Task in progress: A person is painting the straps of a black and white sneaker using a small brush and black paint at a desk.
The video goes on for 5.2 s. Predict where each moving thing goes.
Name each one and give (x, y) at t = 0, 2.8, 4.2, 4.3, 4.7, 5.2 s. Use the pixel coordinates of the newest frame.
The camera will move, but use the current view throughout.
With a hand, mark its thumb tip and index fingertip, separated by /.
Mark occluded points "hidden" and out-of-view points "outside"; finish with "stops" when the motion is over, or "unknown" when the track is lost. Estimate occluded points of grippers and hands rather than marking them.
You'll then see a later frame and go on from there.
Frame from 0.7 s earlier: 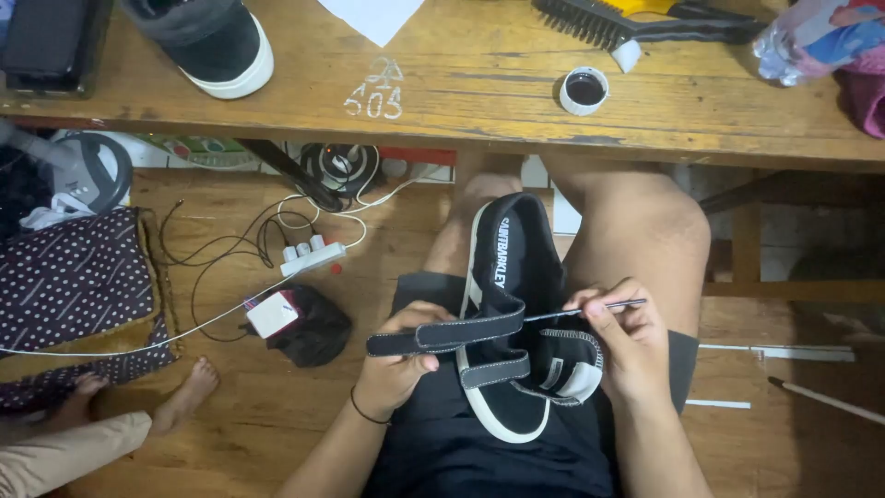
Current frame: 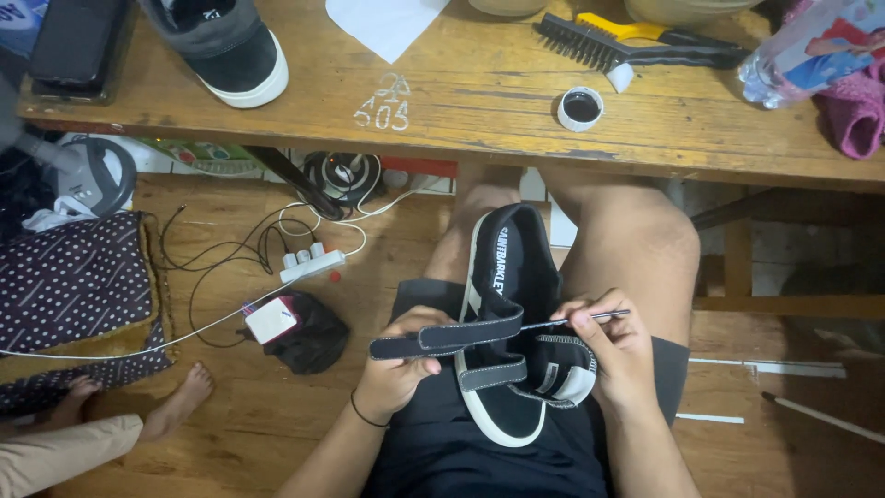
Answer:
black and white strap sneaker: (509, 325) (497, 262) (507, 329) stops
thin paintbrush: (560, 322) hidden (555, 328) (563, 328) (756, 292) (684, 134)
left hand: (439, 366)/(447, 334) (432, 303)/(430, 268) (428, 369)/(436, 338) (430, 368)/(437, 337) (432, 373)/(447, 337) (432, 371)/(448, 339)
right hand: (576, 317)/(585, 319) (661, 256)/(657, 245) (568, 323)/(581, 323) (579, 325)/(593, 326) (757, 283)/(778, 294) (704, 131)/(721, 144)

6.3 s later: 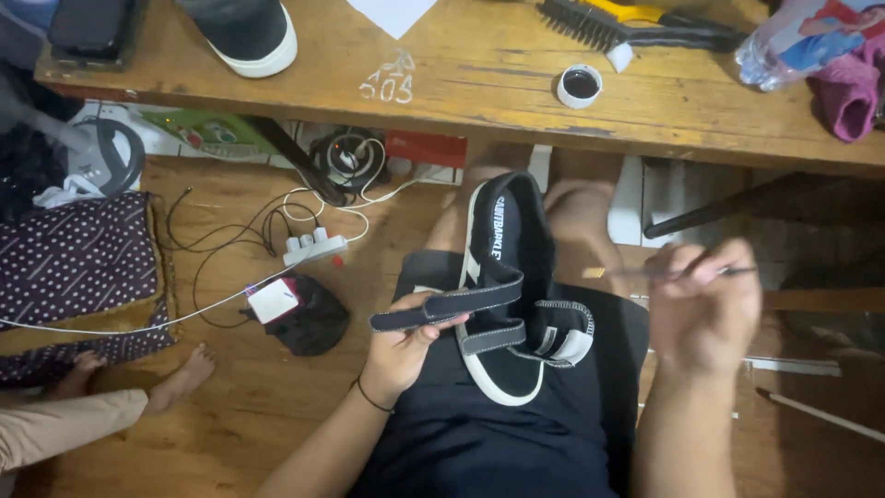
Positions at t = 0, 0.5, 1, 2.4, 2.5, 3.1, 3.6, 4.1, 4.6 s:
thin paintbrush: (664, 273) (549, 297) (548, 292) (558, 296) (558, 297) (563, 297) (566, 293) (565, 290) (558, 288)
left hand: (433, 331)/(449, 302) (432, 324)/(437, 293) (432, 325)/(438, 295) (461, 331)/(457, 312) stops
right hand: (704, 275)/(706, 282) (581, 293)/(596, 291) (565, 289)/(582, 290) (568, 291)/(583, 294) (568, 289)/(583, 294) (569, 287)/(587, 293) (571, 279)/(588, 288) (580, 276)/(596, 288) (573, 274)/(589, 283)

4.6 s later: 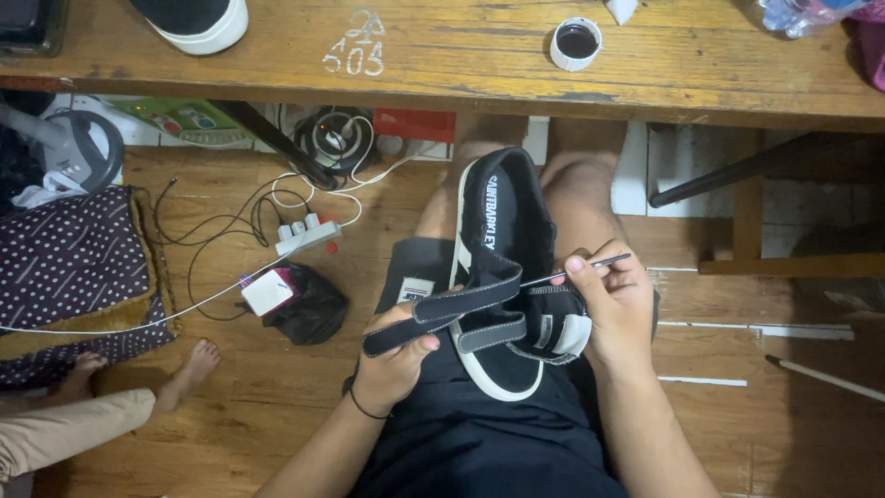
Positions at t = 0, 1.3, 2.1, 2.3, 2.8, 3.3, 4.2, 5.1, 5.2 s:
thin paintbrush: (557, 275) (567, 273) (597, 286) (684, 284) (744, 48) (718, 34) (599, 287) (555, 269) (559, 269)
left hand: (448, 331)/(448, 310) (447, 333)/(446, 309) (441, 338)/(449, 311) (439, 341)/(450, 307) (440, 342)/(452, 307) (437, 339)/(446, 308) (425, 325)/(429, 303) stops
right hand: (574, 259)/(591, 269) (586, 257)/(606, 273) (635, 269)/(653, 280) (732, 264)/(756, 278) (797, 27)/(830, 49) (753, 7)/(782, 39) (636, 268)/(649, 281) (579, 256)/(587, 263) (584, 256)/(593, 262)

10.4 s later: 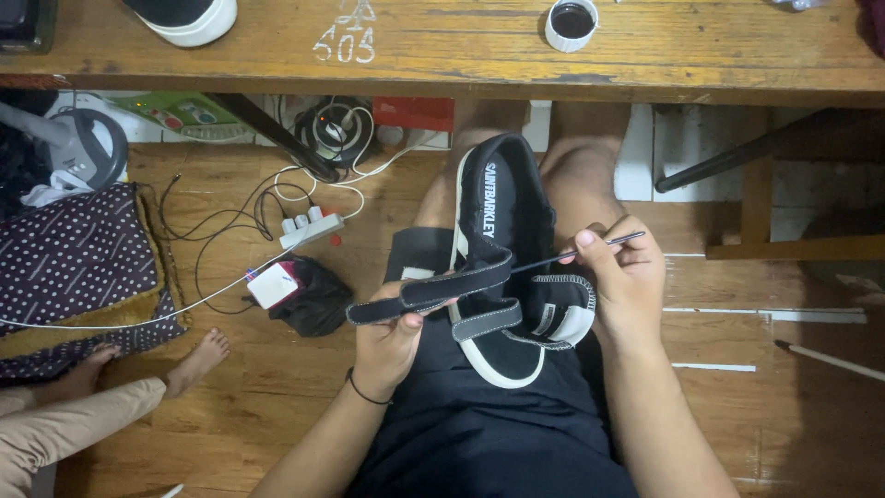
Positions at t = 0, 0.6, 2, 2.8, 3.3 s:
black and white strap sneaker: (502, 260) (503, 261) (498, 271) (496, 249) (476, 257)
thin paintbrush: (568, 255) (569, 255) (722, 13) (634, 9) hidden
left hand: (427, 308)/(432, 290) (425, 309)/(431, 292) (392, 310)/(412, 291) (397, 282)/(419, 267) (408, 304)/(412, 273)
right hand: (581, 233)/(603, 255) (582, 234)/(603, 254) outside/(796, 13) (668, 16)/outside unknown

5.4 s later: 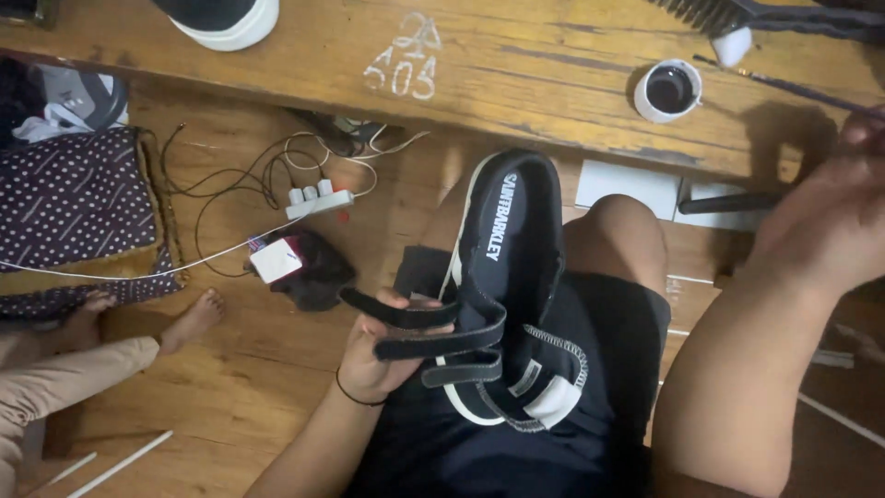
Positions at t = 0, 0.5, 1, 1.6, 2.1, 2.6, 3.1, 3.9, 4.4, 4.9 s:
black and white strap sneaker: (503, 290) (496, 290) (487, 313) (493, 296) stops
thin paintbrush: (802, 91) hidden hidden (572, 314) (565, 308) (563, 306) (566, 316) (573, 326) (582, 333) (582, 326)
left hand: (372, 322)/(405, 305) (370, 336)/(399, 301) (377, 354)/(414, 319) (383, 347)/(410, 316) (381, 348)/(410, 317) (382, 346)/(409, 314) (383, 348)/(408, 315) (385, 350)/(408, 316) stops

